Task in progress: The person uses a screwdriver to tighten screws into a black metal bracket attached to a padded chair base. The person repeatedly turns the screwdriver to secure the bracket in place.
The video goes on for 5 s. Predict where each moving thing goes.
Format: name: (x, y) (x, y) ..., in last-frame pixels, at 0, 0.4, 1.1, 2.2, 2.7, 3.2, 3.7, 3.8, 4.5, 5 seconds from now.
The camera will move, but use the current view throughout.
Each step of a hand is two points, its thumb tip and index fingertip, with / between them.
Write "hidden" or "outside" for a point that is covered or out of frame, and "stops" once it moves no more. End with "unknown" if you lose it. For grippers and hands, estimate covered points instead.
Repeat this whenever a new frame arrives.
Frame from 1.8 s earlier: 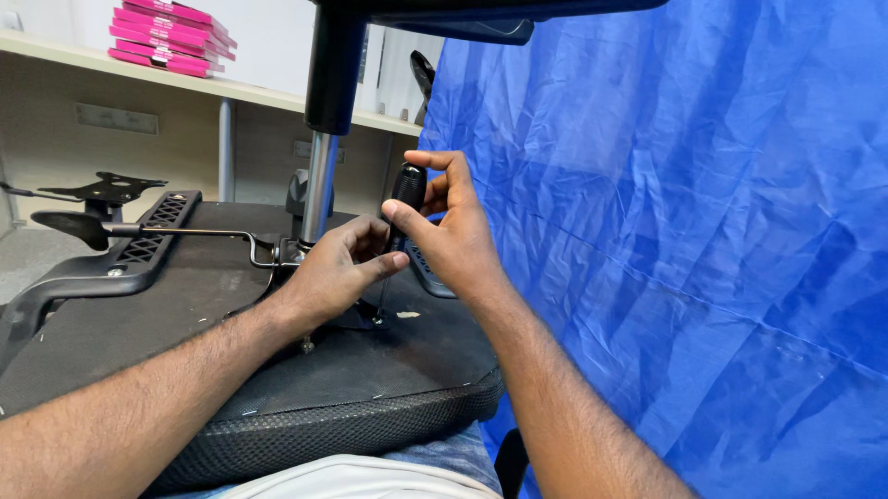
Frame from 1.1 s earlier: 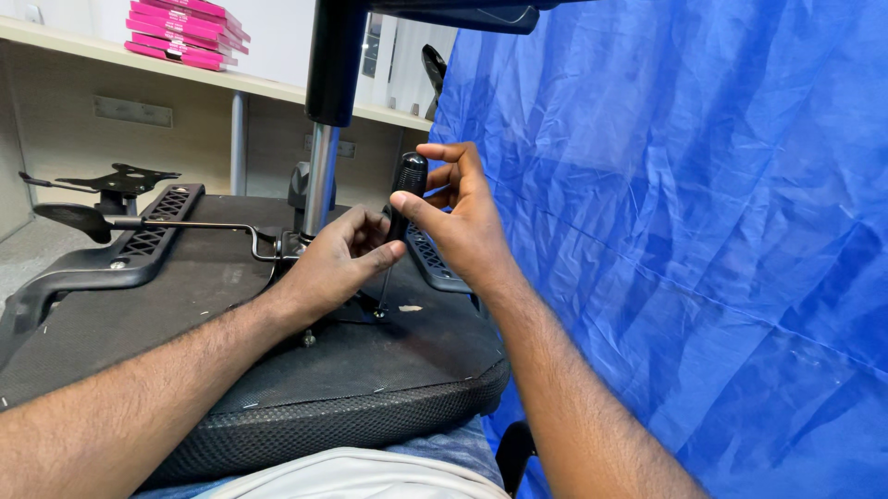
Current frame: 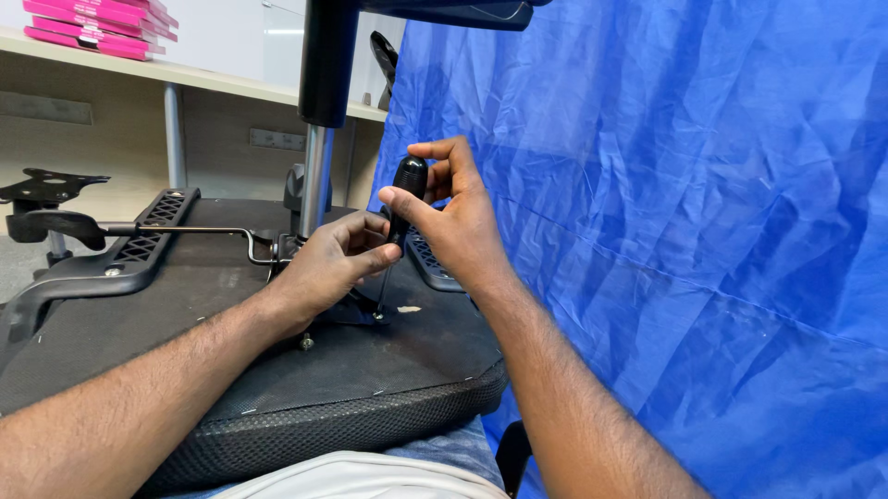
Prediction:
black-handled screwdriver: (400, 223) (400, 224) (400, 223) (399, 219) (400, 219) (395, 218) (400, 221) (405, 223) (445, 251) (401, 278)
left hand: (396, 248)/(396, 237) (387, 242)/(401, 238) (395, 250)/(398, 242) (390, 241)/(401, 239) (391, 242)/(396, 238) (389, 249)/(397, 244) (384, 247)/(391, 241) (385, 247)/(392, 243) (370, 237)/(375, 245) (380, 251)/(379, 250)
right hand: (387, 195)/(412, 156) (412, 193)/(396, 145) (393, 194)/(401, 152) (414, 201)/(404, 147) (407, 200)/(409, 142) (399, 198)/(402, 139) (407, 209)/(412, 142) (403, 211)/(422, 148) (448, 242)/(488, 231) (401, 292)/(396, 270)

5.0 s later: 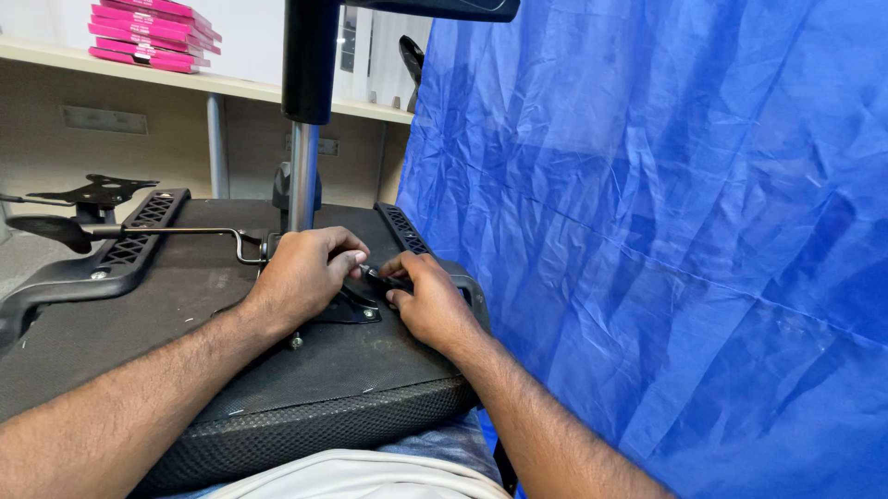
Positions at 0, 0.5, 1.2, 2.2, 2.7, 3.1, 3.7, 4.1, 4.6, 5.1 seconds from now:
black-handled screwdriver: (387, 281) (393, 283) (449, 223) (285, 213) (280, 214) (279, 209) (274, 212) (275, 207) (284, 210) (287, 210)
left hand: (363, 253)/(365, 252) (373, 253)/(348, 283) (229, 252)/(231, 268) (271, 293)/(270, 294) (272, 288)/(271, 282) (287, 241)/(270, 231) (270, 227)/(274, 227) (282, 232)/(273, 220) (284, 233)/(284, 221) (284, 233)/(288, 220)
right hand: (388, 295)/(384, 273) (391, 300)/(392, 272) (461, 214)/(490, 187) (287, 174)/(293, 118) (279, 186)/(275, 120) (261, 177)/(271, 111) (258, 181)/(268, 118) (277, 184)/(267, 108) (278, 183)/(285, 112) (280, 183)/(292, 116)

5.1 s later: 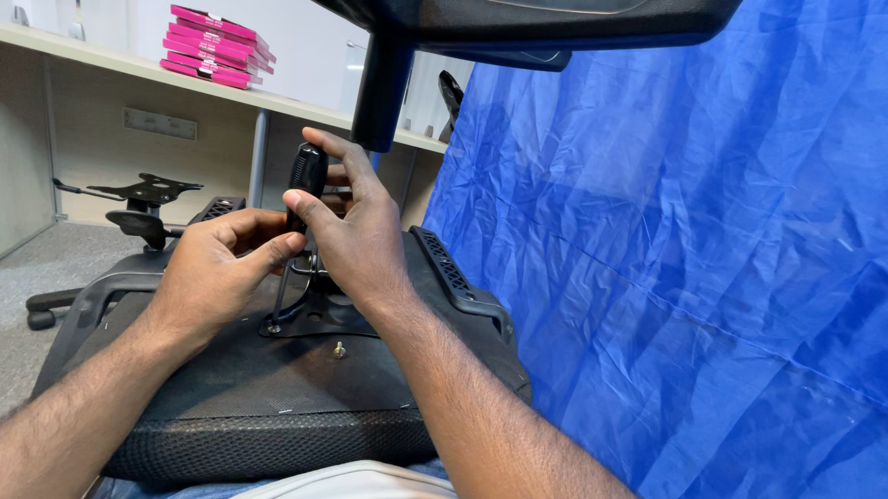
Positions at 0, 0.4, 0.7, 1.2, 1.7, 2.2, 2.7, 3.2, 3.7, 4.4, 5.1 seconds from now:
black-handled screwdriver: (297, 220) (297, 224) (294, 225) (292, 221) (294, 226) (285, 223) (284, 224) (311, 234) (343, 296) (338, 341) (334, 341)
left hand: (292, 241)/(298, 229) (293, 244)/(293, 233) (291, 246)/(289, 240) (285, 234)/(293, 228) (291, 243)/(290, 240) (275, 225)/(290, 231) (289, 241)/(297, 238) (295, 246)/(306, 281) (277, 303)/(280, 293) (271, 330)/(277, 311) (219, 346)/(205, 268)
right hand: (292, 195)/(310, 134) (280, 199)/(310, 144) (269, 197)/(306, 143) (286, 187)/(285, 124) (267, 195)/(298, 143) (284, 196)/(285, 133) (270, 198)/(293, 135) (310, 217)/(333, 161) (367, 306)/(388, 276) (362, 361)/(372, 323) (385, 385)/(411, 297)

